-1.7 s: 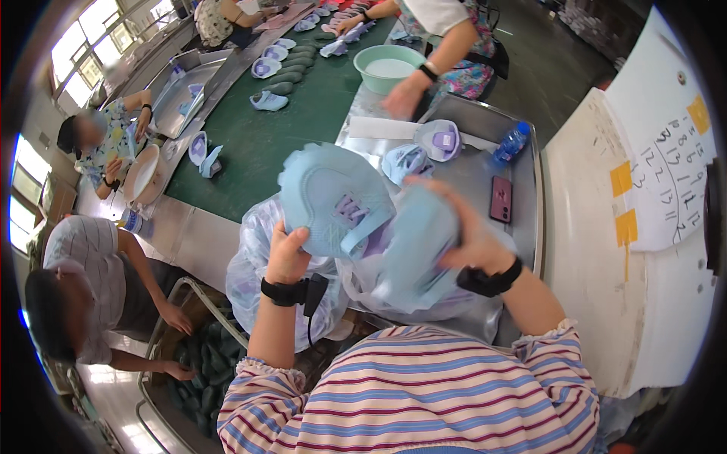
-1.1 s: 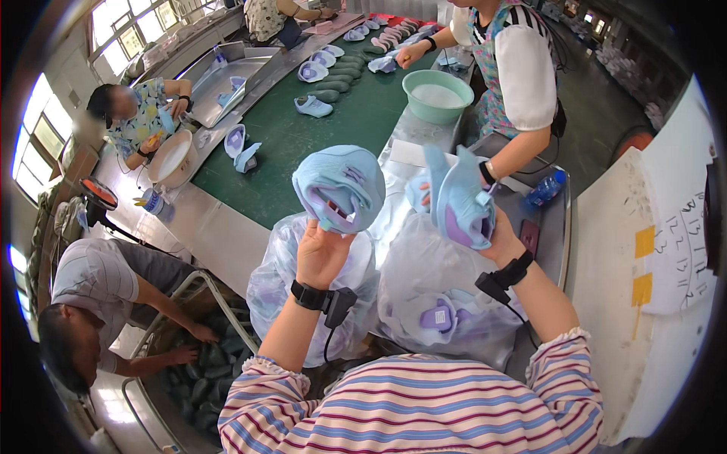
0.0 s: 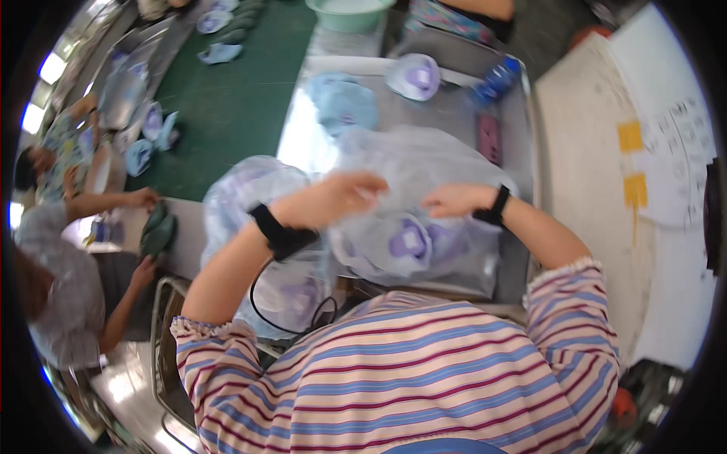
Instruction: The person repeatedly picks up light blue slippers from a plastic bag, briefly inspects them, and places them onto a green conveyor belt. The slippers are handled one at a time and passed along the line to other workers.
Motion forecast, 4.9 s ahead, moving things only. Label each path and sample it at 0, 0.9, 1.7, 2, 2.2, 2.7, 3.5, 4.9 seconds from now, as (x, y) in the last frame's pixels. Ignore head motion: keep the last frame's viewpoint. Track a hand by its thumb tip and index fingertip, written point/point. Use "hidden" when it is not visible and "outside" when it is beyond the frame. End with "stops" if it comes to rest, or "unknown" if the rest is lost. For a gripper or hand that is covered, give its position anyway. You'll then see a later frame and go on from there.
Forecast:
clear plastic bag: (415, 199) (412, 211) (422, 198) (408, 210) (413, 214) (403, 219) stops
light blue slipper: (407, 242) (402, 254) (418, 254) (392, 260) (383, 282) (365, 305) (322, 262) (131, 136)
light blue slipper: hidden hidden hidden hidden (408, 191) (372, 197) (405, 150) (420, 124)
left hand: (374, 204)/(384, 192) (369, 245)/(371, 228) (385, 214)/(387, 214) (362, 213)/(356, 213) (343, 235)/(345, 227) (373, 272)/(365, 272) (296, 211)/(289, 222) (143, 142)/(125, 138)
right hand: (431, 215)/(427, 211) (438, 242)/(440, 223) (425, 226)/(427, 171) (450, 223)/(445, 216) (456, 213)/(449, 202) (385, 205)/(387, 203) (428, 146)/(414, 138) (413, 198)/(403, 189)

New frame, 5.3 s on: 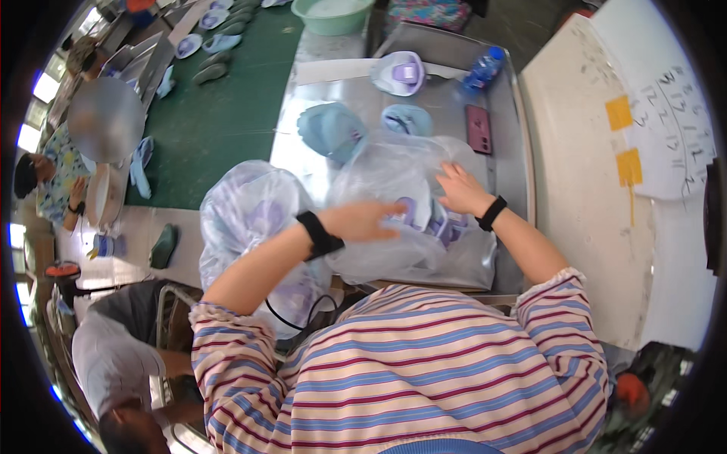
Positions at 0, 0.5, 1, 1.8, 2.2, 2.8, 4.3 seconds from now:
clear plastic bag: (398, 199) (411, 206) (453, 181) (453, 181) (453, 181) (453, 181) (389, 211)
light blue slipper: (415, 216) (402, 224) (425, 218) (356, 172) (389, 150) (311, 105) (269, 130)
light blue slipper: hidden hidden hidden (438, 245) (381, 217) hidden (346, 77)
light blue slipper: hidden hidden hidden hidden hidden (445, 187) (173, 175)
left hand: (388, 231)/(394, 202) (394, 285)/(390, 272) (437, 254)/(419, 216) (317, 196)/(329, 180) (358, 218)/(356, 192) (309, 109)/(300, 120) (172, 172)/(171, 170)
right hand: (441, 199)/(442, 184) (420, 219)/(426, 210) (429, 213)/(431, 206) (471, 243)/(455, 198) (411, 207)/(392, 179) (435, 200)/(438, 187) (397, 232)/(386, 197)

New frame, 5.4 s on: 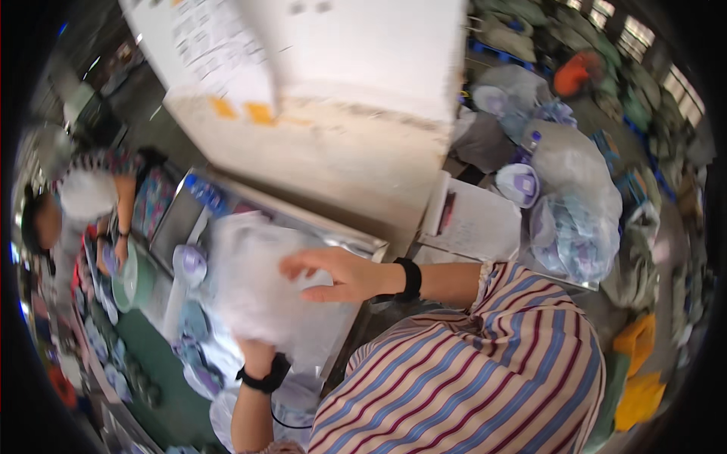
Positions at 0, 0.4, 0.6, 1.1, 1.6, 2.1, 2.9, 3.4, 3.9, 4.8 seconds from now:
clear plastic bag: (267, 278) (403, 248) (526, 159) (464, 143) (487, 174) hidden hidden hidden hidden hidden
clear plastic bag full of slippers: (278, 414) (278, 414) (278, 414) (278, 414) (278, 414) (276, 426) (266, 411) (262, 409) (265, 414) (243, 383)
left hand: (271, 312)/(263, 298) (355, 267)/(351, 250) (442, 208)/(440, 181) (479, 216)/(488, 188) (375, 322)/(369, 307) (273, 444)/(259, 447) (295, 427)/(269, 426) outside/(248, 439) (273, 414)/(263, 410) outside
right hand: (311, 305)/(287, 259) (458, 236)/(451, 201) (581, 166)/(581, 151) (479, 172)/(477, 167) (493, 168)/(491, 171) (280, 437)/(263, 438) (233, 424)/(233, 424) (247, 422)/(245, 418) (181, 397)/(186, 396) (171, 279)/(163, 280)

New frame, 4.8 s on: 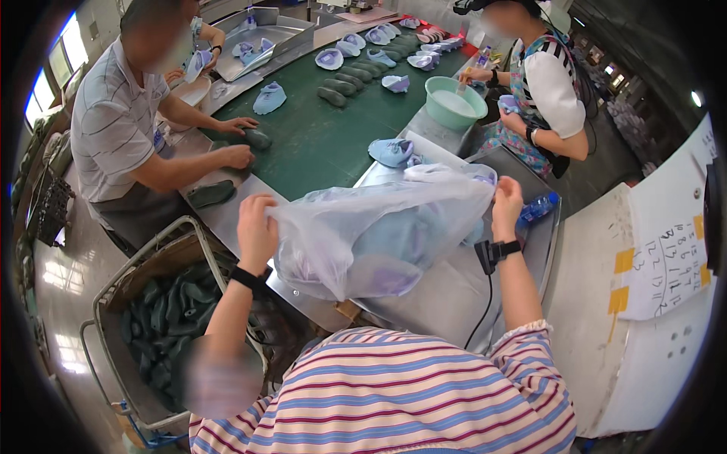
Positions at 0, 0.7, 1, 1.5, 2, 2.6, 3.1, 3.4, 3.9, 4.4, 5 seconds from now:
clear plastic bag full of slippers: (375, 233) (363, 253) (360, 266) (356, 243) (354, 259) (355, 255) (360, 252) (349, 247) stops
stack of light blue slippers: hidden hidden hidden (323, 275) (323, 275) (323, 275) (345, 268) (383, 264) (367, 250) (382, 239) (411, 233)
left hand: (276, 222)/(278, 209) (327, 350)/(327, 343) (279, 321)/(280, 300) (278, 230)/(273, 227) (276, 242)/(280, 244) (299, 332)/(304, 324) (291, 300)/(289, 293) (335, 269)/(338, 246) (311, 238)/(353, 240) (322, 241)/(336, 218) (322, 230)/(310, 203)
right hand: (496, 186)/(496, 177) (424, 310)/(414, 295) (455, 289)/(456, 283) (426, 199)/(428, 178) (418, 214)/(414, 204) (411, 257)/(401, 245) (370, 262)/(360, 256) (412, 265)/(417, 268) (416, 254)/(397, 251) (407, 235)/(406, 208) (433, 230)/(430, 200)

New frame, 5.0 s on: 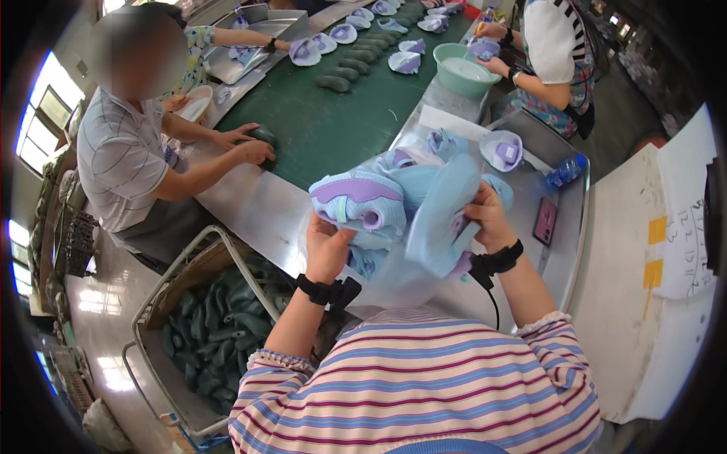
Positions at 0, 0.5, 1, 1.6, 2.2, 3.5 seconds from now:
clear plastic bag full of slippers: (381, 244) (381, 244) (381, 244) (381, 244) (381, 244) (393, 221)
stack of light blue slippers: (443, 216) (489, 187) (465, 149) (316, 103) (251, 107) (251, 107)
light blue slipper: (358, 204) (335, 165) (376, 122) (369, 115) (369, 115) hidden
left hand: (350, 222)/(335, 195) (322, 159)/(319, 142) (376, 103)/(372, 93) (307, 106)/(309, 106) (369, 161)/(373, 161) (327, 249)/(339, 247)
right hand: (465, 210)/(460, 178) (520, 176)/(497, 150) (499, 149)/(485, 146) (442, 134)/(437, 123) (406, 215)/(399, 201) (350, 235)/(353, 208)

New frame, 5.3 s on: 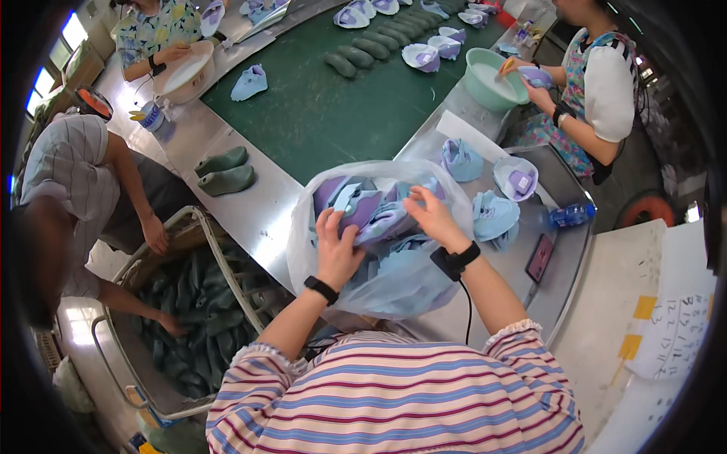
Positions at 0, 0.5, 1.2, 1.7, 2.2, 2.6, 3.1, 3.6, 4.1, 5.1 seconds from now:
stack of light blue slippers: (381, 218) (400, 246) (460, 223) (426, 201) (397, 161) (480, 161) (424, 106) (241, 61) (287, 47) (287, 47)
light blue slipper: hidden hidden hidden (485, 244) (447, 210) (444, 231) (420, 201) hidden hidden hidden
light blue slipper: hidden hidden hidden hidden hidden hidden hidden (402, 245) (407, 243) (397, 208)
left hand: (357, 246)/(357, 228) (374, 287)/(390, 283) (401, 243)/(400, 212) (349, 206)/(357, 175) (360, 157)/(374, 164) (432, 201)/(436, 182) (401, 163)/(405, 146) (249, 72)/(228, 84) (382, 194)/(394, 175) (369, 209)/(377, 196)
right hand: (401, 203)/(408, 188) (425, 222)/(405, 228) (447, 235)/(446, 214) (527, 248)/(516, 226) (471, 230)/(480, 222) (461, 205)/(468, 199) (475, 172)/(492, 153) (489, 245)/(491, 239) (429, 240)/(428, 222) (434, 218)/(438, 205)

